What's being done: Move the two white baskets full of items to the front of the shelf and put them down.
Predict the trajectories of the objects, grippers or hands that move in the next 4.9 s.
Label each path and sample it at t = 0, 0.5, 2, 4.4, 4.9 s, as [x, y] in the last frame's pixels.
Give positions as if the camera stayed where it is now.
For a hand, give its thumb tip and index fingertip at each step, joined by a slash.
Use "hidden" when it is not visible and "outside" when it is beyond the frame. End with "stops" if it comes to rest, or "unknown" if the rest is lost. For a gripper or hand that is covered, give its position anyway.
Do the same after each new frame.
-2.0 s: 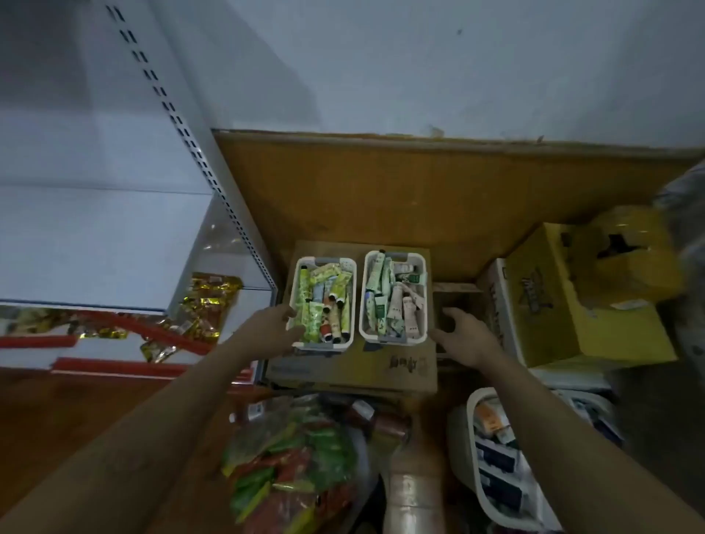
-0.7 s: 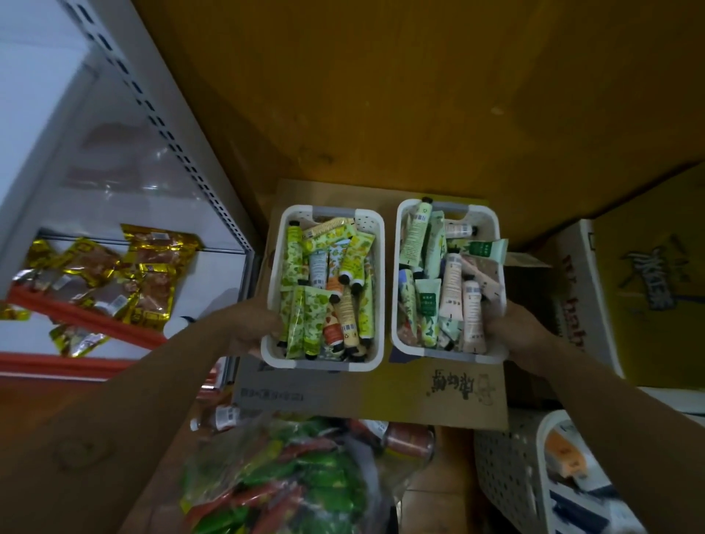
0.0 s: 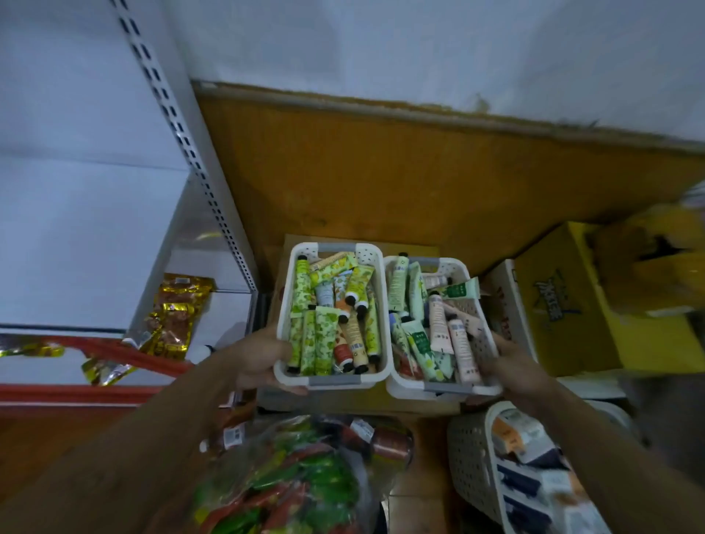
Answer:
white basket of yellow-green tubes: [333, 315] [283, 208] hidden hidden hidden
white basket of pink and mint tubes: [438, 327] [577, 240] hidden hidden hidden
left hand: [295, 365]/[311, 333] [160, 333]/[232, 214] unknown
right hand: [470, 367]/[457, 337] [641, 375]/[609, 287] unknown

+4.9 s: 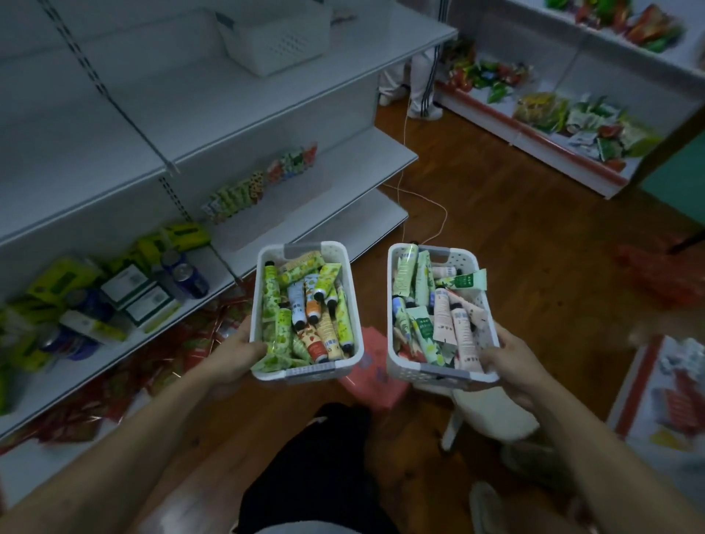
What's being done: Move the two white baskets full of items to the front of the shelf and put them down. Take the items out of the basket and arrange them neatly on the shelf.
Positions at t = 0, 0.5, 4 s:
white basket of yellow-green tubes: [306, 313] [310, 242] [284, 287]
white basket of pink and mint tubes: [439, 316] [410, 225] [314, 272]
left hand: [271, 351]/[271, 306] [288, 265]/[284, 236] [311, 279]/[298, 273]
right hand: [470, 359]/[464, 320] [440, 263]/[431, 236] [351, 257]/[349, 243]

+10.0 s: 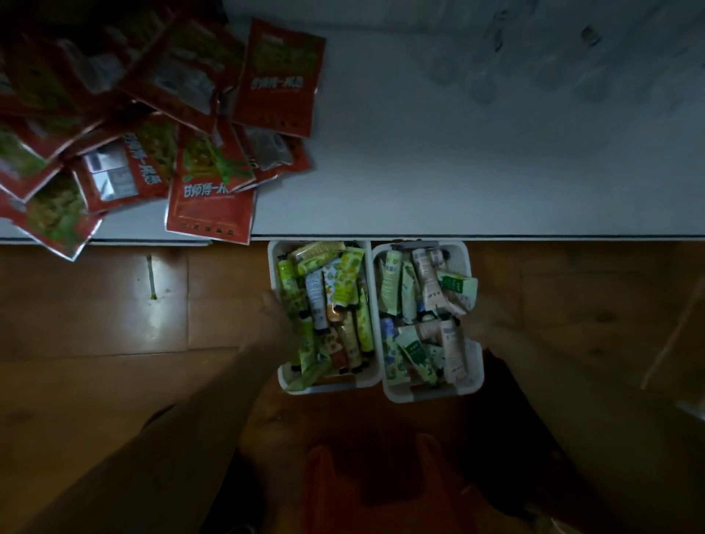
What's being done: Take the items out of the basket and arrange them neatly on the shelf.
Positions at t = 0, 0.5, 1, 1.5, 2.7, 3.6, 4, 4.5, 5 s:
green leaf-print hand cream tube: [291, 285] hidden hidden hidden [288, 270] [313, 242] [285, 128] hidden hidden
yellow-green fruit-print hand cream tube: [348, 276] [348, 276] [348, 276] [348, 276] hidden [365, 238] [364, 128] hidden hidden

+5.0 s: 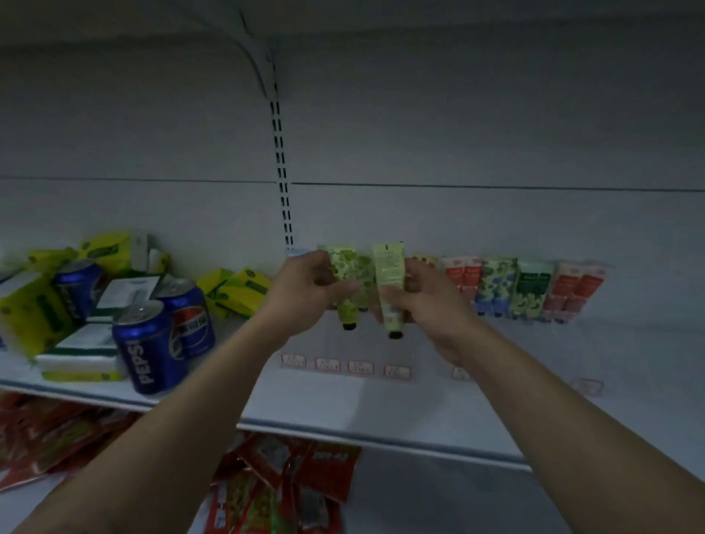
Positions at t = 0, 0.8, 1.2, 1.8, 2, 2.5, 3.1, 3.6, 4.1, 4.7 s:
green leaf-print hand cream tube: [346, 286] [333, 284] [326, 274] [361, 278] [361, 279] [376, 278] [379, 286] [378, 285] [376, 284] [374, 281]
yellow-green fruit-print hand cream tube: [391, 287] [389, 283] [395, 279] [406, 277] [409, 278] [411, 272] [408, 268] [402, 278] [380, 271] [333, 281]
left hand: [361, 278]/[337, 282] [340, 274]/[314, 283] [332, 267]/[305, 264] [366, 269]/[345, 269] [371, 271]/[353, 268] [386, 270]/[366, 262] [389, 286]/[373, 277] [383, 284]/[364, 288] [376, 268]/[373, 248] [336, 273]/[317, 267]
right hand: [381, 286]/[373, 270] [378, 280]/[377, 285] [387, 274]/[390, 253] [403, 260]/[414, 267] [405, 260]/[414, 259] [407, 253]/[418, 254] [403, 252]/[415, 251] [397, 265]/[405, 266] [374, 259]/[383, 255] [377, 251]/[373, 242]

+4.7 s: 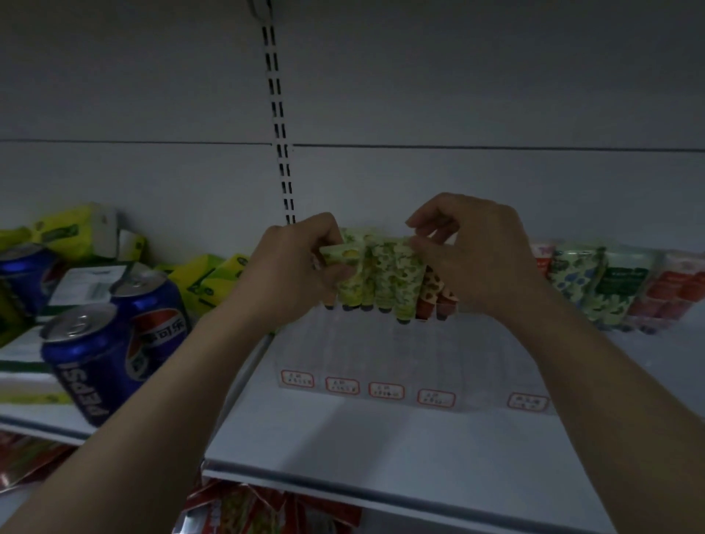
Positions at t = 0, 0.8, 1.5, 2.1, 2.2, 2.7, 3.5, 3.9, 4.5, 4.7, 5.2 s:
yellow-green fruit-print hand cream tube: [349, 275] [363, 282] [357, 276] stops
green leaf-print hand cream tube: hidden hidden hidden hidden hidden hidden outside outside outside outside [331, 448]
lime-green hand cream tube: hidden hidden hidden outside outside outside outside outside outside outside [398, 497]
left hand: [354, 266]/[328, 258] [368, 271]/[360, 260] [356, 345]/[348, 286] outside outside outside outside outside outside outside [357, 466]/[337, 420]
right hand: [413, 236]/[408, 224] [403, 260]/[401, 237] [359, 349]/[374, 273] outside outside outside outside outside outside outside [384, 421]/[399, 439]

